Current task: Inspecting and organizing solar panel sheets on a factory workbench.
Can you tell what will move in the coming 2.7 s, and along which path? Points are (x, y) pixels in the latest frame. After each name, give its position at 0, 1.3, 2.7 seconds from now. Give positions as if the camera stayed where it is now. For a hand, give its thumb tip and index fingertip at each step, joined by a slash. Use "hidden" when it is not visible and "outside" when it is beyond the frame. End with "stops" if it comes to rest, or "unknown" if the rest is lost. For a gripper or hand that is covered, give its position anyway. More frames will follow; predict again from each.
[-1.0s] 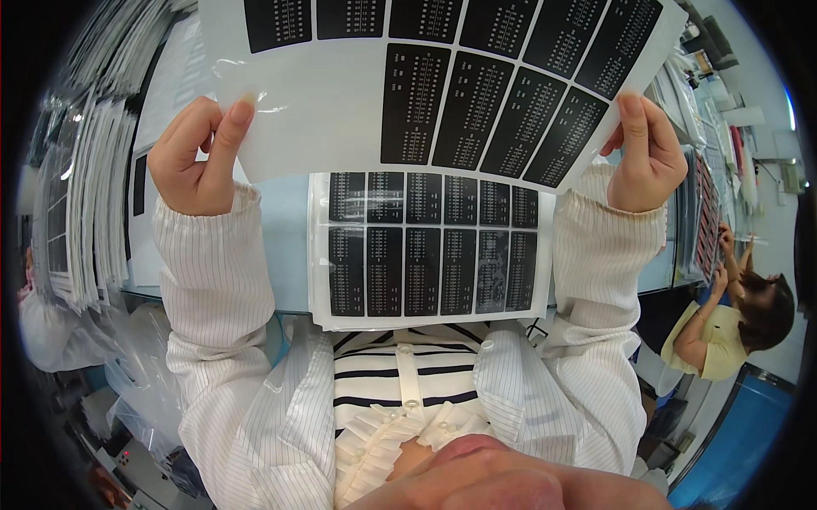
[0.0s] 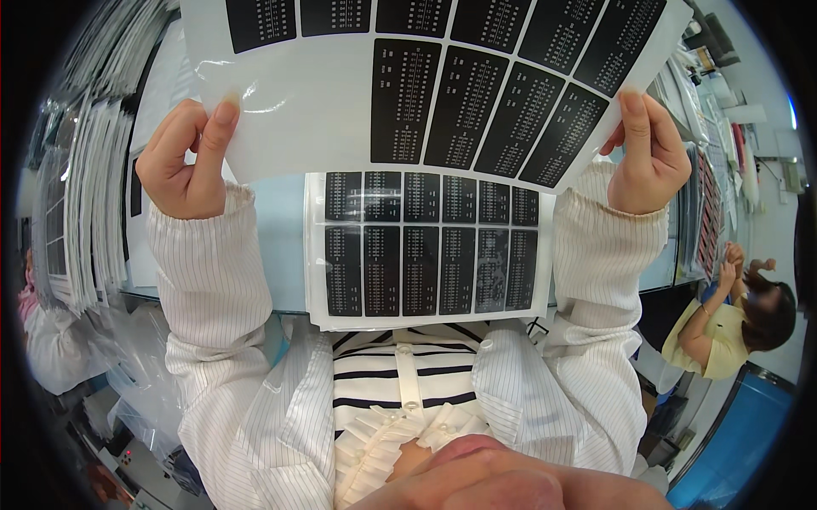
left hand: (231, 104)/(210, 140) (228, 103)/(212, 136) (214, 103)/(206, 131)

